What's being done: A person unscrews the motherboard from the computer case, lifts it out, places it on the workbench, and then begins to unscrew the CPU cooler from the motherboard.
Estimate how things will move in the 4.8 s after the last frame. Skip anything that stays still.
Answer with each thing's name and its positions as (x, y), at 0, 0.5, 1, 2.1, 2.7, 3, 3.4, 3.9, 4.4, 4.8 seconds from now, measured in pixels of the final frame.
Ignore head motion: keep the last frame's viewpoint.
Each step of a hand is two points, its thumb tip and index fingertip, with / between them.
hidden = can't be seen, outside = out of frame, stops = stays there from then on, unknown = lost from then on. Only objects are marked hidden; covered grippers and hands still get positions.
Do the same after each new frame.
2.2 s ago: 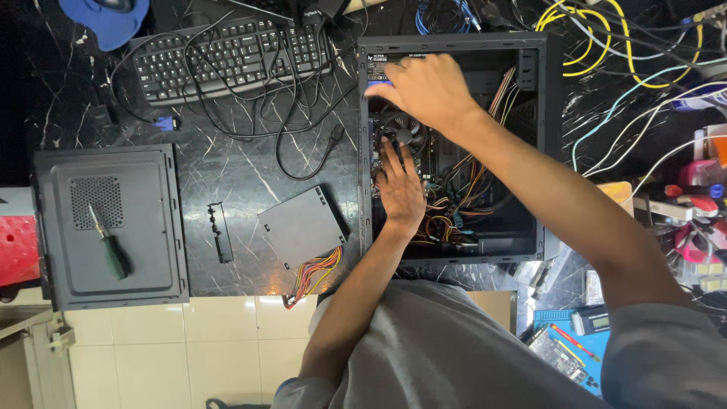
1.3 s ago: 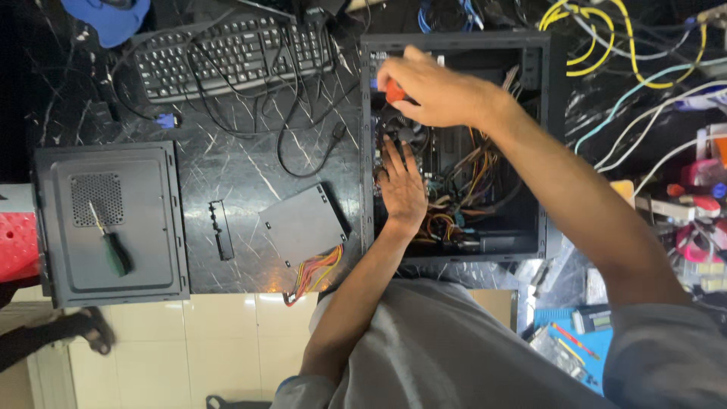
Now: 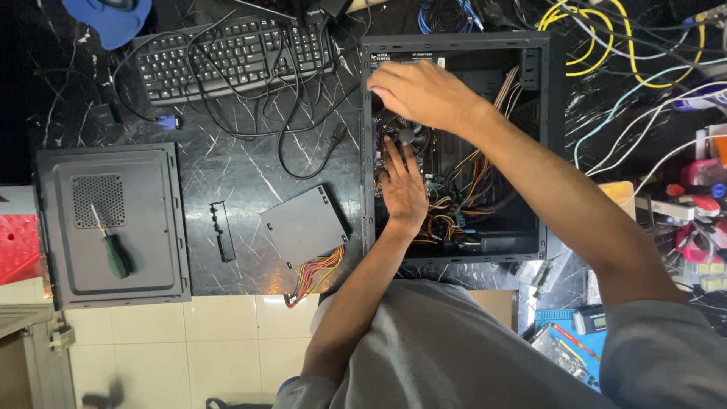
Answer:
orange-handled screwdriver: hidden (395, 93) hidden (391, 100) (398, 96) (402, 94) (425, 89) (457, 108) (511, 145) (506, 143)
left hand: (425, 184)/(404, 144) (426, 184)/(404, 144) (426, 184)/(404, 143) (426, 183)/(404, 143) (425, 185)/(404, 144) (425, 185)/(404, 143) (424, 185)/(404, 144) (434, 173)/(397, 141) (438, 144)/(389, 116) (432, 147)/(390, 119)
right hand: (378, 99)/(378, 93) (387, 103)/(378, 81) (391, 96)/(387, 84) (403, 102)/(381, 94) (385, 95)/(385, 87) (388, 102)/(393, 83) (424, 94)/(422, 85) (483, 104)/(481, 92) (558, 140)/(564, 138) (556, 140)/(559, 141)

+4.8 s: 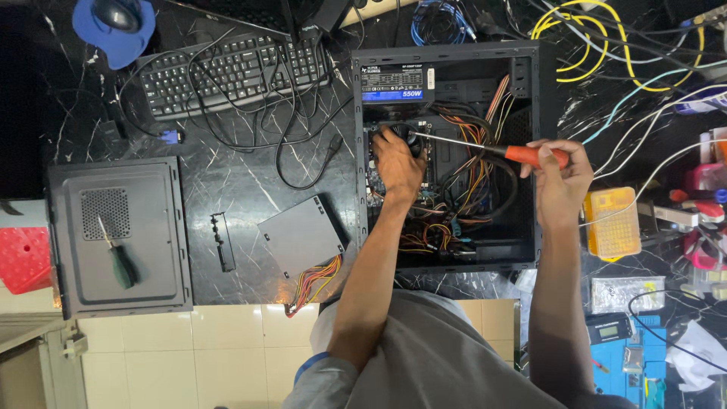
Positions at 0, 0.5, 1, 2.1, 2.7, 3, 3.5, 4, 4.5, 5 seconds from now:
orange-handled screwdriver: (495, 150) (488, 151) (489, 154) (492, 198) (492, 196) (492, 194) (495, 194) (489, 190) (483, 192) (459, 195)
left hand: (425, 154)/(383, 128) (424, 155)/(383, 128) (424, 155)/(383, 128) (462, 238)/(449, 211) (465, 237)/(448, 210) (463, 235)/(445, 207) (471, 235)/(439, 201) (473, 233)/(436, 205) (474, 233)/(437, 205) (462, 236)/(435, 203)
right hand: (545, 146)/(548, 147) (534, 147)/(538, 148) (531, 149)/(537, 146) (494, 193)/(500, 182) (492, 195)/(500, 184) (492, 194)/(498, 184) (493, 192)/(502, 184) (485, 191)/(493, 179) (479, 194)/(484, 181) (454, 194)/(458, 190)

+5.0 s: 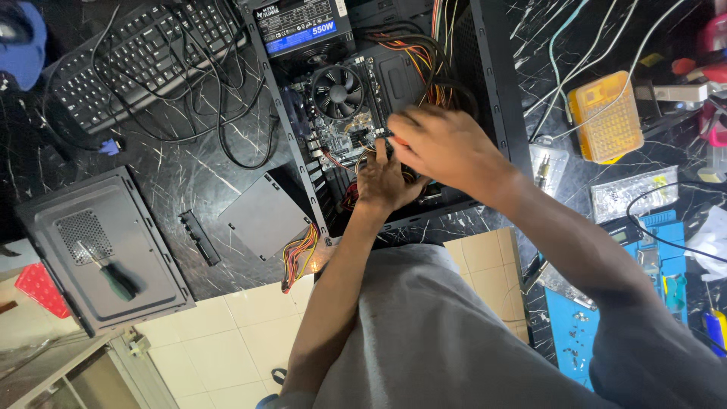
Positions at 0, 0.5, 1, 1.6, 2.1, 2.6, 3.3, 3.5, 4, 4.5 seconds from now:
orange-handled screwdriver: (396, 137) (384, 137) hidden hidden (397, 129) (400, 116) (405, 117) (409, 125) (411, 116) (409, 122)
right hand: (391, 138)/(395, 132) (364, 146)/(384, 138) (378, 147)/(379, 134) (379, 129)/(393, 120) (396, 132)/(379, 120) (387, 128)/(403, 114) (385, 122)/(386, 114) (399, 133)/(393, 108) (393, 126)/(390, 117) (400, 135)/(394, 113)

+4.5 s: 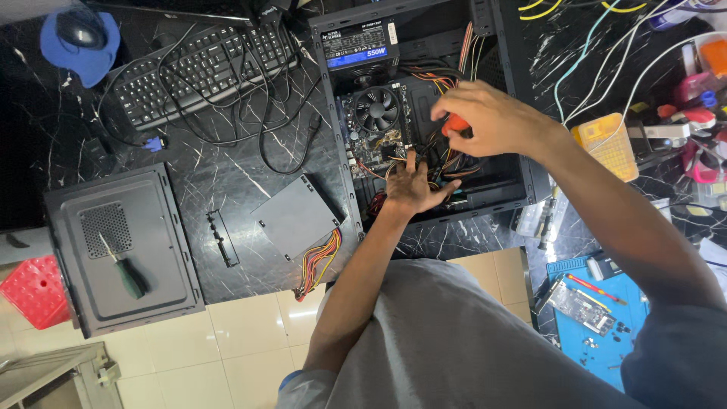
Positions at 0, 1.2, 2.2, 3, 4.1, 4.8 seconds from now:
orange-handled screwdriver: (450, 126) (447, 124) (455, 122) (477, 129) (477, 137) (459, 141)
left hand: (458, 183)/(425, 162) (457, 184)/(425, 165) (458, 184)/(424, 167) (460, 183)/(424, 164) (459, 184)/(423, 169) (433, 165)/(418, 157)
right hand: (442, 136)/(437, 119) (436, 129)/(427, 119) (441, 129)/(439, 119) (471, 137)/(471, 125) (469, 140)/(476, 136) (417, 104)/(426, 101)

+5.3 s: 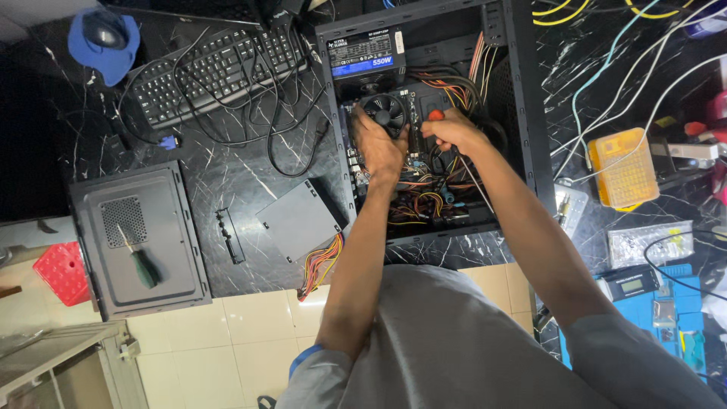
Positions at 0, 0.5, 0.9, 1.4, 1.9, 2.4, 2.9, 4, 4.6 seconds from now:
orange-handled screwdriver: (460, 157) (459, 157) (467, 156) (484, 154) (491, 157) (495, 160) (493, 158) (494, 180) (472, 139)
motherboard with CPU cooler fan: (384, 136) (384, 136) (391, 137) (405, 131) (412, 123) (417, 113) (407, 102) (404, 112) (400, 118)
left hand: (407, 131)/(356, 104) (406, 131)/(359, 106) (417, 138)/(373, 107) (431, 140)/(393, 108) (432, 133)/(397, 101) (433, 128)/(396, 94) (430, 117)/(387, 78) (431, 117)/(390, 87) (423, 132)/(385, 97)
right hand: (415, 128)/(427, 128) (419, 128)/(423, 123) (426, 127)/(433, 126) (442, 120)/(450, 122) (454, 117)/(456, 118) (456, 112)/(459, 104) (457, 114)/(456, 101) (433, 166)/(425, 150) (439, 77)/(446, 90)

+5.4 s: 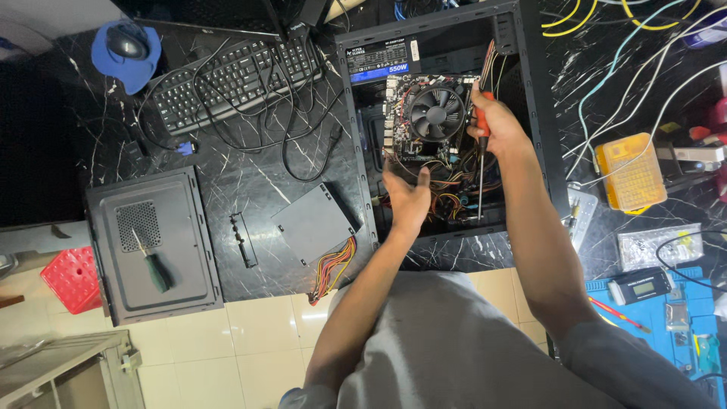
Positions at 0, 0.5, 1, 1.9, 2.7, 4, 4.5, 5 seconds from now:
orange-handled screwdriver: (483, 148) (484, 149) (475, 150) (479, 144) (473, 139) stops
motherboard with CPU cooler fan: (428, 120) (433, 115) (431, 114) (445, 99) (440, 91) stops
left hand: (426, 169)/(387, 160) (405, 147)/(395, 152) (395, 144)/(393, 151) (391, 156)/(384, 161) (440, 142)/(421, 147) (434, 163)/(390, 153) (435, 147)/(434, 136) (435, 144)/(427, 145)
right hand: (470, 79)/(474, 100) (485, 81)/(485, 104) (485, 82)/(484, 106) (496, 81)/(489, 96) (496, 77)/(491, 94) (502, 80)/(496, 98) (501, 81)/(496, 97) (498, 81)/(491, 97)

